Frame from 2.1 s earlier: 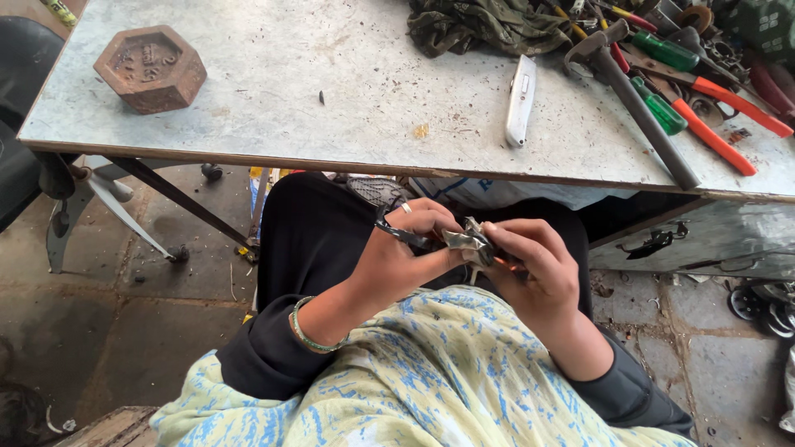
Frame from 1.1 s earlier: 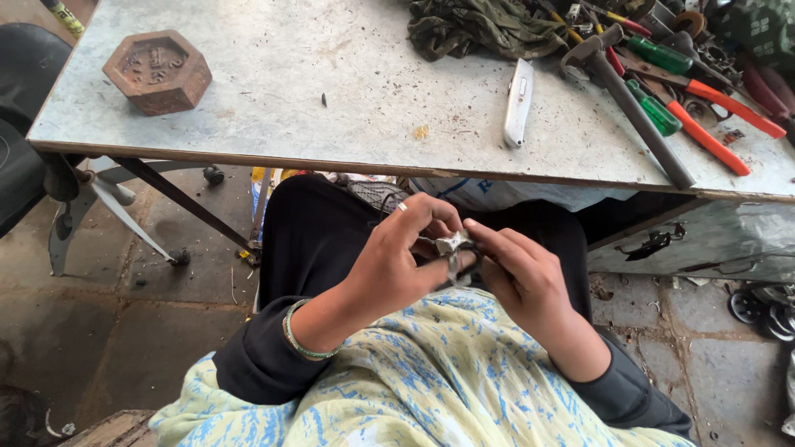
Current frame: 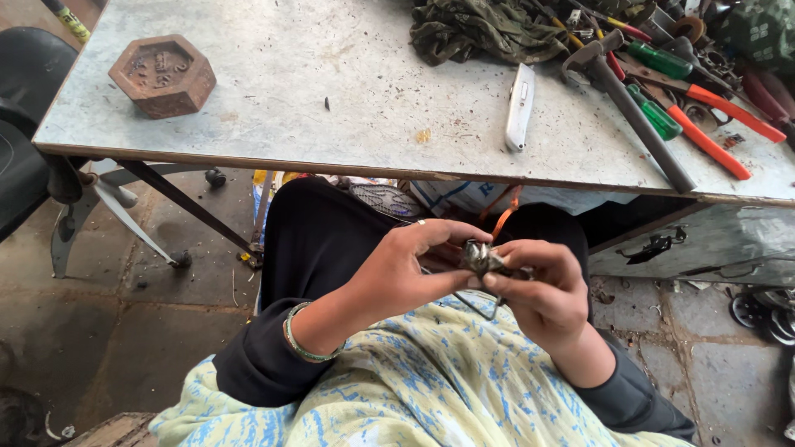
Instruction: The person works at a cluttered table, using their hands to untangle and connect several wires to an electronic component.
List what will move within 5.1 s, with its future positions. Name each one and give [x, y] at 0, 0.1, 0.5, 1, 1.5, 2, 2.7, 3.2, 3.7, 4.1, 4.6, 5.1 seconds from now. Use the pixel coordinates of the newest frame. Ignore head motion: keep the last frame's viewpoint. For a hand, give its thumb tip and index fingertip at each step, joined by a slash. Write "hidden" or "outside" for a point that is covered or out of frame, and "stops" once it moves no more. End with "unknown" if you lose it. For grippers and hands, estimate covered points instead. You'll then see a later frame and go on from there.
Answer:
tangled bundle of black and orange wires with wrapping: [479, 261] [478, 263] [473, 254] [492, 308] [461, 253] [445, 227] [447, 233] [463, 249] [482, 259] [462, 252] [482, 254] [484, 262]
left hand: [475, 281]/[486, 241] [473, 274]/[483, 243] [452, 253]/[461, 231] [479, 319]/[494, 313] [450, 252]/[452, 232] [443, 224]/[437, 185] [444, 227]/[449, 220] [452, 251]/[464, 226] [464, 270]/[476, 259] [458, 260]/[469, 222] [477, 281]/[454, 201] [479, 263]/[486, 234]
right hand: [491, 279]/[490, 279] [486, 283]/[482, 281] [523, 250]/[518, 236] [504, 269]/[499, 256] [488, 261]/[483, 240] [453, 279]/[439, 267] [437, 286]/[416, 268] [490, 248]/[496, 242] [491, 243]/[492, 235] [458, 268]/[465, 227] [498, 247]/[492, 230] [458, 274]/[491, 254]

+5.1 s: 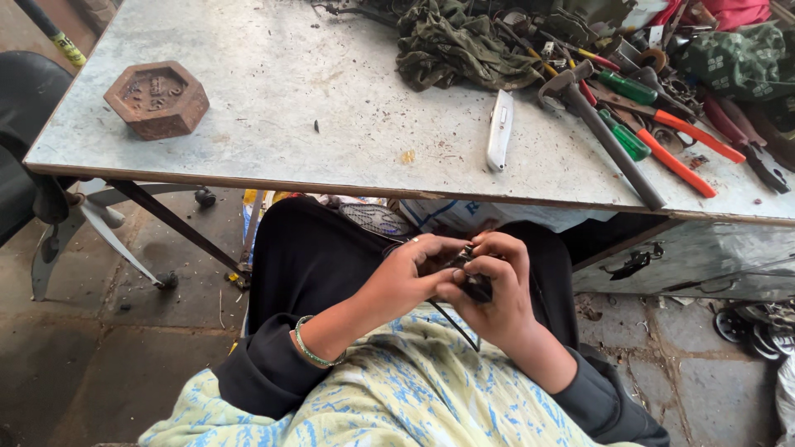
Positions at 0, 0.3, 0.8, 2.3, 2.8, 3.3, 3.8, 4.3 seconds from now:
tangled bundle of black and orange wires with wrapping: [467, 273] [469, 285] [466, 267] [443, 267] [434, 262] [455, 280] [472, 272] [459, 266]
left hand: [462, 274]/[469, 247] [465, 287]/[475, 271] [446, 261]/[457, 244] [428, 249]/[440, 233] [442, 261]/[432, 227] [440, 270]/[449, 254] [447, 272]/[456, 260] [448, 274]/[458, 245]
right hand: [442, 285]/[473, 264] [463, 273]/[482, 268] [479, 281]/[491, 253] [467, 267]/[466, 260] [471, 272]/[473, 266] [479, 266]/[477, 256] [482, 265]/[479, 254] [477, 254]/[472, 243]

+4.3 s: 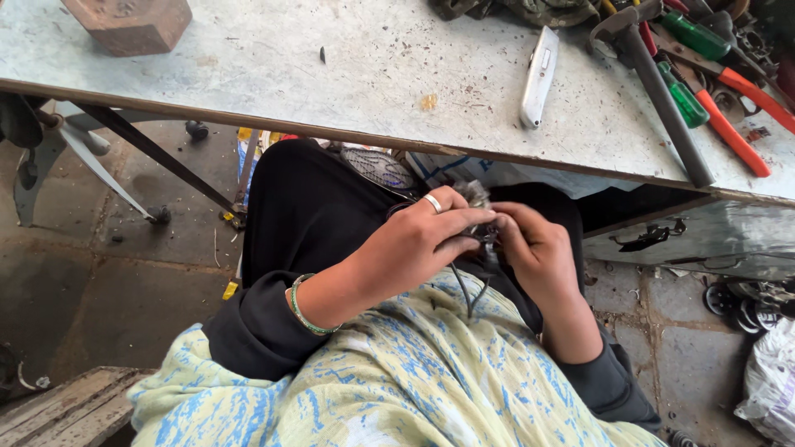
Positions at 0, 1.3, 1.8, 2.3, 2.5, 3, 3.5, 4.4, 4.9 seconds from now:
tangled bundle of black and orange wires with wrapping: [482, 233] [458, 260] [497, 210] [475, 253] [470, 258] [506, 278] [478, 269] [494, 246] [488, 236]
left hand: [472, 245]/[489, 213] [466, 217]/[469, 211] [493, 265]/[505, 227] [476, 224]/[464, 224] [465, 213]/[461, 232] [494, 274]/[498, 224] [467, 205]/[465, 213] [494, 204]/[509, 205] [475, 193]/[492, 197]
right hand: [500, 220]/[495, 207] [489, 256]/[483, 232] [499, 216]/[510, 182] [498, 273]/[486, 250] [499, 239]/[505, 184] [518, 217]/[524, 200] [513, 258]/[513, 207] [506, 252]/[505, 243] [503, 300]/[510, 236]

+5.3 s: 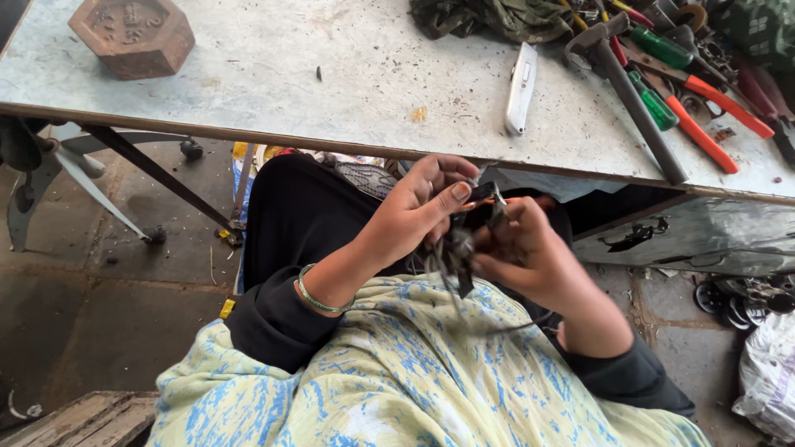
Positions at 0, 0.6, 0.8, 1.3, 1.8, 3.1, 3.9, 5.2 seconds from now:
tangled bundle of black and orange wires with wrapping: [467, 233] [477, 248] [487, 252] [479, 248] [492, 239] [527, 241] [457, 203] [534, 246]
left hand: [463, 189]/[472, 180] [479, 232]/[474, 196] [479, 227]/[480, 215] [473, 211]/[479, 213] [476, 251]/[476, 239] [478, 243]/[485, 233] [448, 186]/[441, 183] [483, 293]/[497, 275]
right hand: [479, 265]/[493, 223] [509, 249]/[480, 178] [505, 232]/[498, 170] [486, 222]/[479, 166] [518, 235]/[550, 254] [623, 272]/[610, 234] [524, 218]/[519, 201] [685, 202]/[694, 199]

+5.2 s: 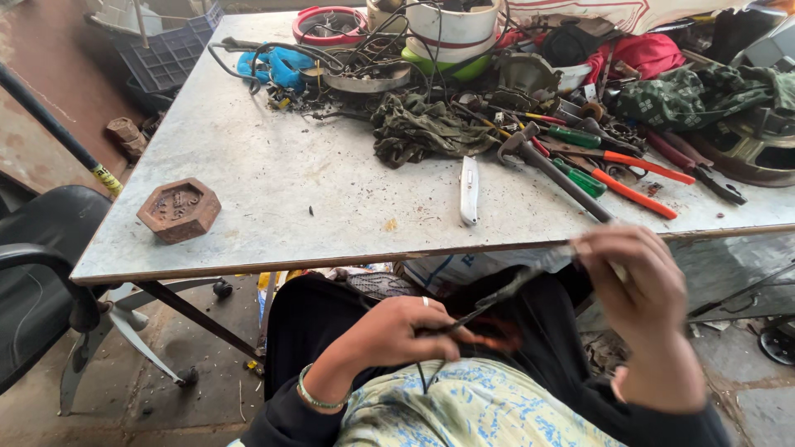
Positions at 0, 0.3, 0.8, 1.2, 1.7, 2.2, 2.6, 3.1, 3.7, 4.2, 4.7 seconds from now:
tangled bundle of black and orange wires with wrapping: [482, 310] [431, 297] [424, 295] [421, 295] [480, 324] [460, 305] [446, 289] [455, 311] [438, 306] [476, 311] [451, 299]
left hand: [452, 359]/[462, 341] [425, 288]/[412, 279] [416, 280]/[411, 286] [387, 256]/[401, 261] [460, 334]/[461, 334] [432, 289]/[442, 310] [414, 276]/[437, 306] [442, 314]/[440, 296] [415, 272]/[402, 260] [455, 343]/[453, 331] [431, 311]/[428, 299]
right hand: [586, 253]/[585, 250] [476, 297]/[468, 287] [448, 336]/[440, 293] [477, 318]/[461, 287] [568, 283]/[566, 268] [510, 271]/[503, 249] [449, 326]/[458, 255] [459, 311]/[446, 291] [497, 353]/[476, 317] [541, 243]/[552, 231] [482, 283]/[476, 267]

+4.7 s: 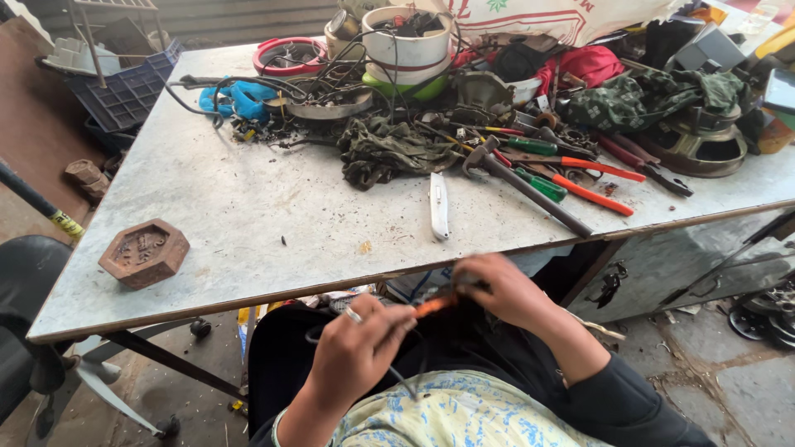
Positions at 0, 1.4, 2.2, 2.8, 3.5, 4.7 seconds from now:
tangled bundle of black and orange wires with wrapping: [430, 310] [395, 300] [417, 298] [424, 301] [407, 325] [392, 298]
left hand: [410, 325]/[406, 313] [333, 268]/[333, 265] [387, 299]/[397, 313] [394, 302]/[405, 310] [383, 293]/[387, 294] [307, 269]/[326, 279]
right hand: [460, 291]/[453, 276] [509, 308]/[492, 270] [481, 273]/[473, 243] [422, 352]/[410, 288] [433, 339]/[423, 350] [535, 312]/[519, 290]

